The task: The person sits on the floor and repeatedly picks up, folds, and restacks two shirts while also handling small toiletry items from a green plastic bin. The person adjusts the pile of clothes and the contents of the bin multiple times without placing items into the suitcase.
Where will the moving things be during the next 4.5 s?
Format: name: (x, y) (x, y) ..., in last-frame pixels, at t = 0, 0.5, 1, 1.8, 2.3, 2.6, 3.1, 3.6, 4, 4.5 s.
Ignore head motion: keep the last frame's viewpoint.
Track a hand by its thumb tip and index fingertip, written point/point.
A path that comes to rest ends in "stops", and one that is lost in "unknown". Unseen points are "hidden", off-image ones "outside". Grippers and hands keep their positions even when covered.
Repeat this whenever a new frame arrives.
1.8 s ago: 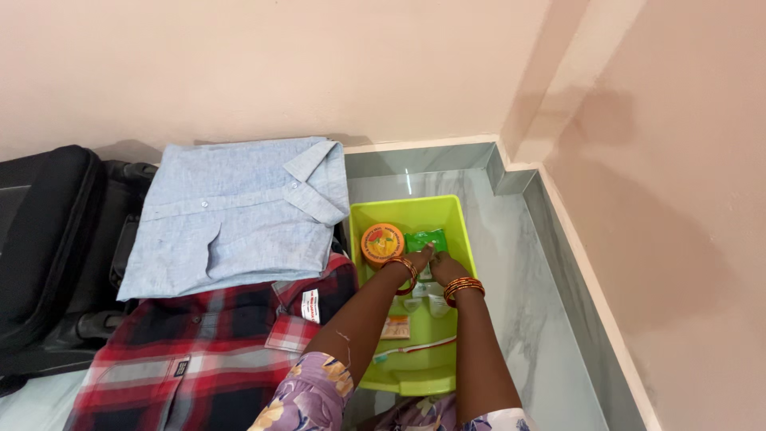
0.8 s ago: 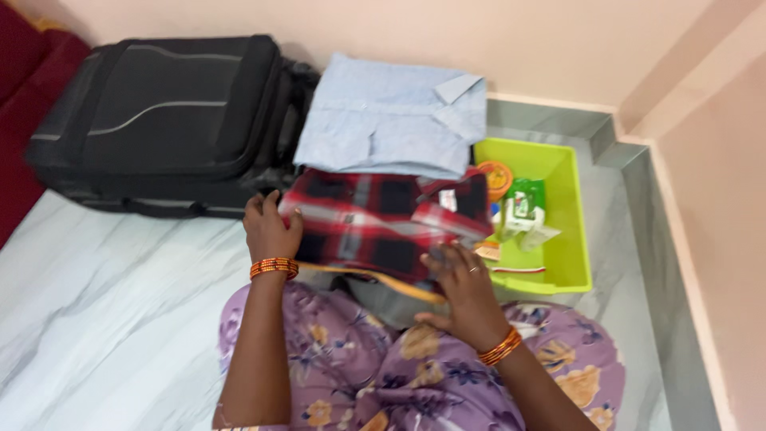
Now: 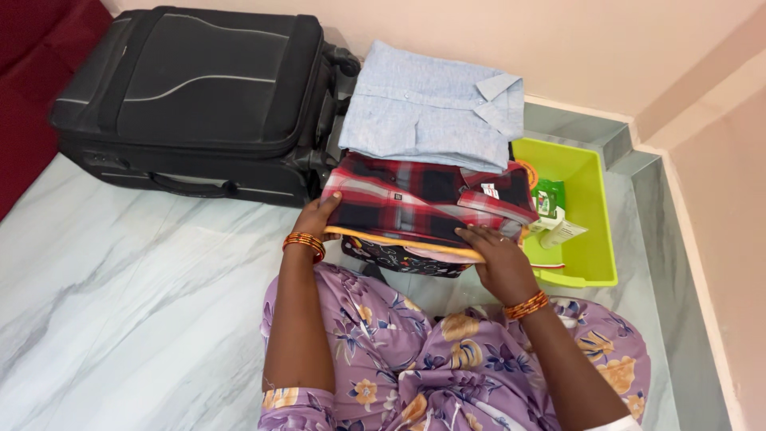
left hand: (337, 193)/(341, 202) (345, 204)/(340, 219) (350, 204)/(320, 174) (381, 257)/(408, 209) (395, 129)/(382, 121) (383, 151)/(370, 140) (375, 142)/(374, 136) (376, 144)/(373, 138) (398, 157)/(383, 130) (392, 169)/(378, 139)
right hand: (479, 260)/(459, 228) (487, 271)/(466, 241) (458, 284)/(467, 243) (445, 263)/(432, 220) (447, 174)/(465, 144) (465, 158)/(468, 116) (478, 125)/(466, 114) (473, 160)/(469, 132) (458, 128)/(476, 103) (446, 146)/(466, 122)

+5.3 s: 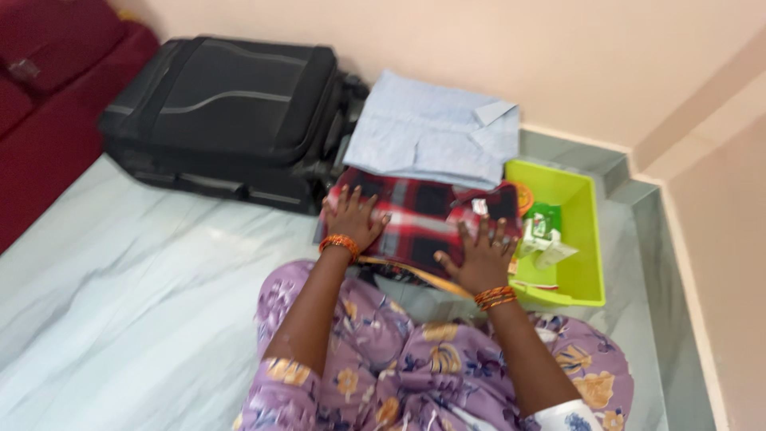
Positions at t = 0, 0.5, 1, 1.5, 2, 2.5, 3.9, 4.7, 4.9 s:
red plaid shirt: (419, 227) (437, 222) (423, 217) stops
left hand: (386, 218)/(373, 194) (377, 206)/(344, 178) (261, 167)/(224, 177) (265, 163)/(246, 171) (258, 166)/(245, 163) (263, 174)/(246, 172) (330, 221)/(307, 187) (401, 224)/(378, 195) (393, 227)/(365, 197)
right hand: (437, 257)/(463, 221) (440, 264)/(466, 224) (339, 191)/(342, 151) (320, 182)/(332, 162) (316, 176)/(329, 159) (333, 170)/(336, 153) (452, 289)/(460, 252) (419, 255)/(441, 215) (422, 258)/(445, 217)

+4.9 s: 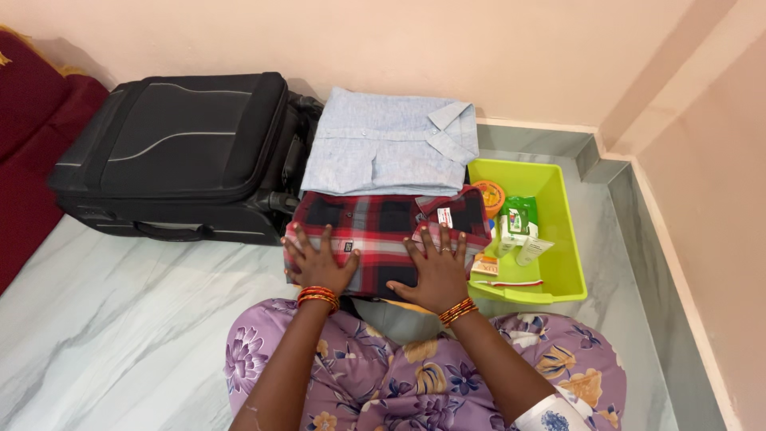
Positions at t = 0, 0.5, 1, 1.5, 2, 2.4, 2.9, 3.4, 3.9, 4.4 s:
left hand: (359, 254)/(328, 226) (330, 256)/(291, 239) (416, 236)/(385, 196) (510, 174)/(497, 169) (492, 183)/(477, 191) (490, 182)/(474, 190) (499, 176)/(499, 191) (519, 201)/(503, 218) (515, 204)/(499, 222) (531, 210)/(523, 208)
right hand: (389, 286)/(409, 238) (407, 297)/(428, 251) (484, 250)/(489, 235) (528, 188)/(518, 190) (519, 188)/(501, 191) (520, 188)/(504, 191) (544, 186)/(537, 192) (536, 202)/(528, 214) (536, 200)/(530, 216) (549, 198)/(548, 207)

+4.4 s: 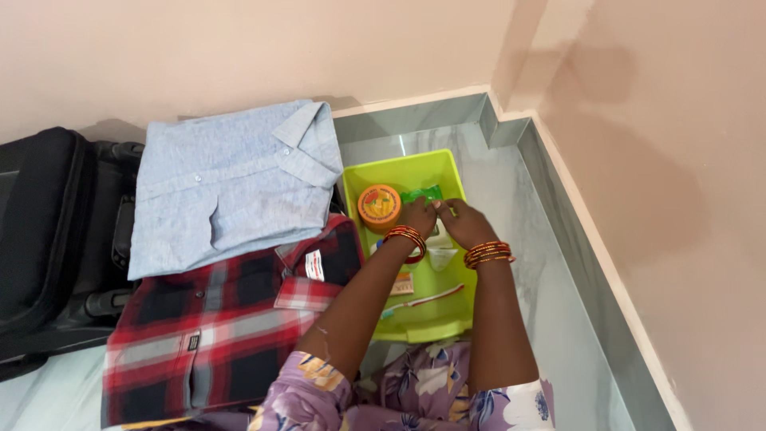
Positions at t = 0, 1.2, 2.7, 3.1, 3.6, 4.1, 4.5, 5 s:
left hand: (435, 206)/(429, 201) (434, 250)/(429, 244) (406, 264)/(404, 259) (408, 267)/(405, 265) (409, 265)/(406, 264) (412, 255)/(404, 252) (379, 231)/(375, 223) (378, 244)/(373, 242)
right hand: (437, 203)/(446, 206) (452, 244)/(449, 240) (426, 265)/(420, 256) (428, 278)/(429, 270) (422, 278)/(426, 271) (418, 272)/(421, 262) (402, 248)/(393, 239) (400, 251)/(390, 224)

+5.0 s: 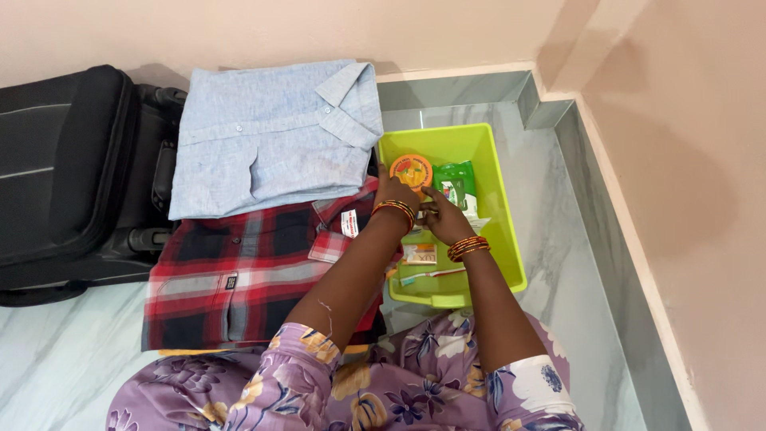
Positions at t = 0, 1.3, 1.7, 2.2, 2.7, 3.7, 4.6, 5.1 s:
left hand: (410, 208)/(404, 206) (429, 271)/(425, 263) (425, 266)/(417, 262) (425, 272)/(421, 265) (481, 389)/(496, 365) (497, 360)/(498, 345) (438, 290)/(427, 295) (435, 281)/(423, 288)
right hand: (430, 217)/(422, 190) (447, 253)/(438, 256) (447, 264)/(430, 256) (448, 266)/(432, 257) (468, 243)/(469, 252) (463, 250)/(460, 254) (462, 270)/(468, 275) (460, 270)/(467, 275)

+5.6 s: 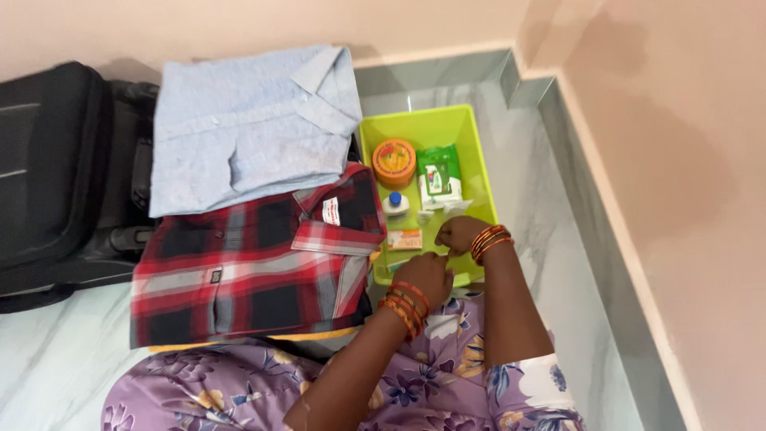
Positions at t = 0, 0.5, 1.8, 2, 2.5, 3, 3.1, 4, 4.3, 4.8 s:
red and white toothbrush: (421, 257) hidden hidden (443, 251) (445, 257) (444, 256) (445, 257) (453, 241) stops
white squeeze tube: (456, 208) (456, 208) (456, 208) (456, 208) (456, 208) (456, 208) (456, 208) (469, 193) stops
left hand: (451, 274)/(445, 263) (408, 350)/(410, 326) (428, 264)/(427, 264) (427, 267)/(424, 268) (424, 266)/(420, 267) (424, 265)/(418, 267) (424, 265)/(418, 268) (459, 194)/(455, 180) (461, 187)/(456, 182) (450, 161)/(442, 168)
right hand: (442, 239)/(439, 246) (453, 265)/(450, 252) (446, 252)/(457, 253) (449, 248)/(455, 249) (454, 253)/(462, 254) (455, 249)/(463, 252) (455, 248)/(464, 252) (478, 187)/(480, 182) (475, 186)/(471, 186) (476, 179)/(474, 175)

